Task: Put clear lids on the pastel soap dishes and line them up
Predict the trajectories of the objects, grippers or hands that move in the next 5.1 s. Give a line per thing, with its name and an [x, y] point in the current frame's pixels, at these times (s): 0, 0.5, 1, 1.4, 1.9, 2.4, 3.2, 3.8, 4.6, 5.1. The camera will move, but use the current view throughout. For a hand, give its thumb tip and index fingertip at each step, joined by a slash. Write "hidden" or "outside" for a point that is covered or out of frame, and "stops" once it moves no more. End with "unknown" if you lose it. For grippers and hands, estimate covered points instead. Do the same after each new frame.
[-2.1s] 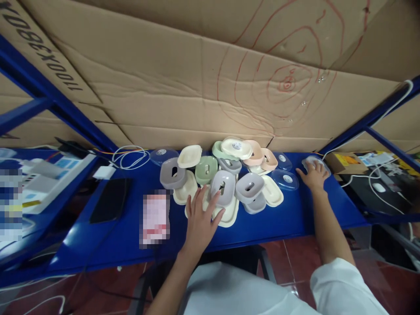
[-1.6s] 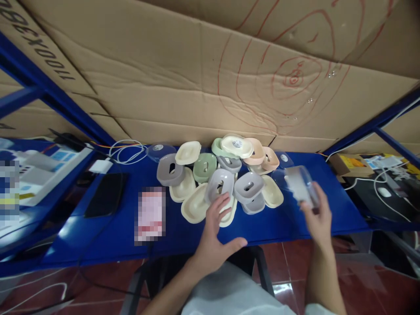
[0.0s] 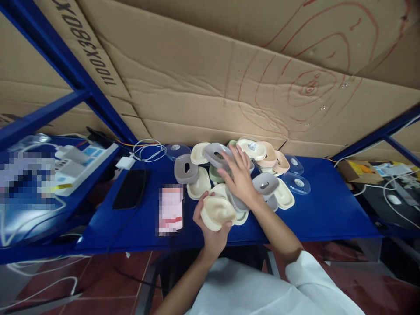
gray slotted soap dish body: [219, 156] [208, 151] stops
cream oval soap dish base: [218, 211] [236, 159] [223, 147] stops
gray slotted soap dish body: [242, 187] [242, 187] [242, 187] [242, 187] [242, 187] [242, 187] [244, 209] [249, 210] [231, 242] [223, 244]
cream oval soap dish base: [215, 202] [215, 202] [215, 202] [215, 202] [215, 202] [215, 202] [214, 211] [213, 209] [206, 244] [201, 248]
left hand: [231, 224]/[203, 204] [242, 217]/[232, 194] [229, 225]/[235, 211] [224, 220]/[225, 207] [217, 230]/[221, 224] [217, 229]/[221, 223] [216, 232]/[214, 227] [209, 230]/[208, 225] [191, 265]/[203, 260] [190, 266]/[201, 263]
right hand: [219, 173]/[219, 156] [246, 170]/[235, 156] [269, 228]/[269, 212] [277, 235]/[271, 223] [300, 250]/[292, 265] [280, 217]/[280, 222] [244, 220]/[246, 210] [253, 223]/[252, 215] [241, 256]/[240, 250] [238, 258]/[236, 251]

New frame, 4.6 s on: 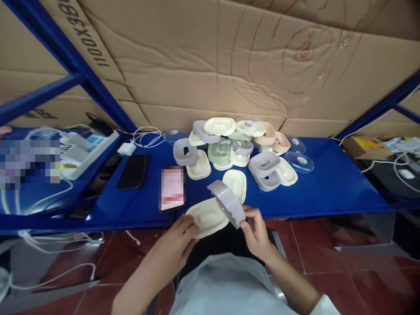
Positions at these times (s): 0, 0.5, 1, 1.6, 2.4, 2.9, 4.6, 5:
gray slotted soap dish body: [227, 203] [222, 208] [215, 202] [221, 203] [220, 190] [219, 193] [325, 170] [235, 181]
cream oval soap dish base: [207, 218] [201, 221] hidden hidden hidden hidden [305, 145] [305, 145]
clear lid with round sticker: hidden hidden hidden hidden [221, 179] [218, 184] [329, 165] [237, 169]
left hand: [191, 235]/[204, 231] [191, 236]/[202, 233] [205, 222]/[213, 212] [211, 211]/[219, 206] [212, 205]/[212, 187] [210, 208]/[216, 191] [219, 193]/[216, 178] [234, 190]/[224, 168]
right hand: [240, 223]/[239, 218] [238, 226]/[235, 220] [225, 221]/[215, 213] [246, 178]/[238, 168] [239, 197]/[232, 183] [237, 204]/[224, 198] [321, 177]/[339, 171] [242, 191]/[243, 174]

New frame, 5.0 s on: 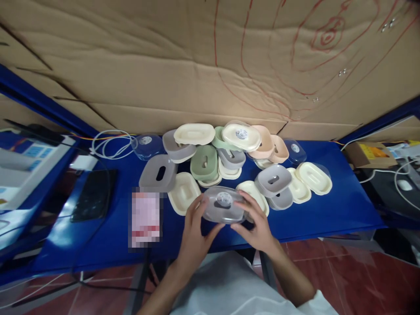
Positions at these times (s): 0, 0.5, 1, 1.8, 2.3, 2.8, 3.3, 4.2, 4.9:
gray slotted soap dish body: [223, 207] [221, 206] [219, 201] [218, 195] [218, 195] [218, 195] [213, 211] [202, 228] [204, 229]
cream oval soap dish base: [315, 178] [315, 176] [267, 213] [204, 234] [204, 235] [204, 235] [188, 229] hidden hidden
clear lid with round sticker: [224, 201] [246, 188] [246, 188] [246, 188] [246, 188] [246, 188] [246, 188] [244, 190] [201, 225]
left hand: [220, 221]/[208, 199] [213, 222]/[217, 217] [207, 220]/[211, 208] [190, 244]/[193, 232] [162, 224]/[127, 210] [140, 233]/[118, 218] [191, 248]/[193, 236] [192, 248]/[194, 231] [192, 243]/[192, 221]
right hand: [230, 222]/[231, 203] [310, 185]/[318, 176] [268, 228]/[270, 224] [219, 214]/[214, 204] [216, 213]/[213, 206] [216, 213]/[213, 206] [215, 230]/[210, 225] [245, 205]/[251, 188] [223, 241]/[209, 238]

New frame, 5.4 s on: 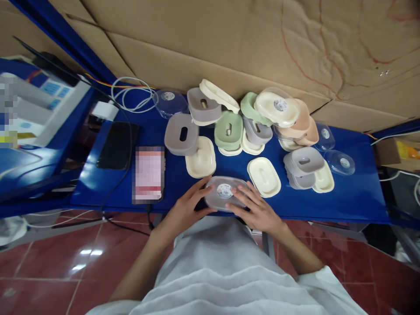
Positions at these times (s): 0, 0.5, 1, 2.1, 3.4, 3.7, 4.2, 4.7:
gray slotted soap dish body: [225, 195] [228, 192] [296, 190] [365, 188] stops
clear lid with round sticker: [225, 192] [228, 189] [302, 190] [368, 186] stops
green slotted soap dish body: [228, 129] [228, 129] [228, 129] [228, 129] [258, 178] [253, 190] [229, 204] [214, 206]
cream oval soap dish base: [264, 177] [264, 177] [264, 177] [257, 172] [240, 202] [234, 205] hidden hidden
cream oval soap dish base: [201, 157] [201, 157] [202, 156] [212, 177] [198, 174] stops
left hand: [213, 208]/[215, 186] [214, 206]/[217, 186] [211, 196]/[214, 177] [201, 195]/[208, 189] [227, 216]/[234, 214] [221, 219]/[231, 217] [209, 217]/[220, 213] [198, 220]/[207, 214]
right hand: [237, 210]/[224, 207] [236, 206]/[229, 193] [289, 209]/[319, 205] [257, 191]/[251, 183] [264, 202]/[263, 191] [261, 214]/[259, 204] [244, 225]/[238, 217] [237, 199]/[220, 192]

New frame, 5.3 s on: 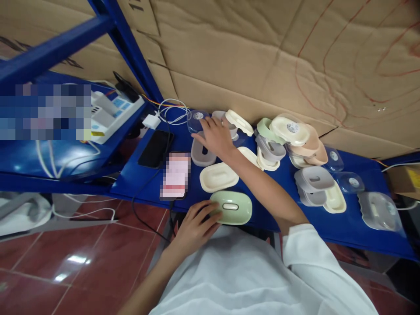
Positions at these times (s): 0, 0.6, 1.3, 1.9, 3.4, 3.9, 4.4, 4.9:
green slotted soap dish body: [231, 207] [233, 203] [240, 203] [243, 203] [249, 200] [247, 198] [383, 170] [380, 170]
clear lid with round sticker: [198, 121] [233, 156] [239, 200] [242, 200] [248, 197] [247, 196] [390, 168] [387, 167]
cream oval soap dish base: [219, 177] [219, 177] [219, 177] [219, 177] [219, 177] [219, 177] [222, 172] [237, 188]
left hand: [218, 221]/[222, 215] [220, 216]/[224, 211] [227, 218]/[233, 206] [230, 215]/[234, 205] [234, 215]/[244, 209] [232, 214]/[241, 209] [222, 195]/[229, 184] [227, 204]/[239, 202]
right hand: [193, 132]/[200, 121] [228, 156]/[219, 148] [250, 225]/[248, 213] [251, 221]/[251, 209] [256, 221]/[258, 209] [251, 219]/[251, 204] [366, 176]/[402, 174] unknown

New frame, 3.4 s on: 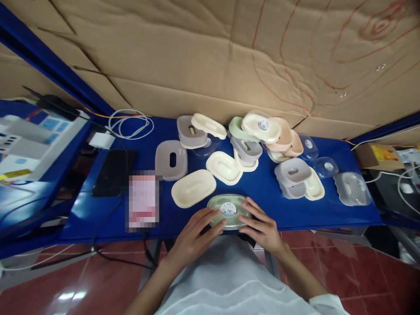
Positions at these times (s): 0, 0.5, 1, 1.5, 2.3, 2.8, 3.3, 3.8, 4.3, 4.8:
green slotted soap dish body: [228, 213] [226, 210] [351, 154] [348, 155] [343, 155] stops
clear lid with round sticker: [228, 209] [226, 208] [357, 151] [354, 151] [348, 153] stops
gray slotted soap dish body: [171, 160] [171, 160] [171, 160] [171, 160] [171, 160] [180, 163] [204, 206] [202, 208] [193, 199] [194, 195]
cream oval soap dish base: [194, 188] [194, 188] [194, 187] [213, 200] [204, 205] [206, 212] hidden hidden hidden hidden
clear lid with round sticker: [205, 147] [205, 147] [205, 147] [205, 147] [205, 147] [205, 147] [205, 147] [204, 157] [192, 193] [192, 192]
cream oval soap dish base: [224, 168] [224, 168] [224, 168] [224, 168] [239, 186] [232, 201] stops
left hand: [217, 230]/[226, 223] [216, 228]/[222, 222] [202, 209]/[206, 197] [208, 219]/[220, 214] [202, 221]/[207, 218] [199, 229]/[207, 223] [195, 225]/[205, 214] [196, 226]/[202, 216] [189, 213]/[187, 198] [189, 212]/[189, 199]
right hand: [242, 229]/[240, 220] [238, 226]/[233, 214] [338, 161]/[367, 154] unknown

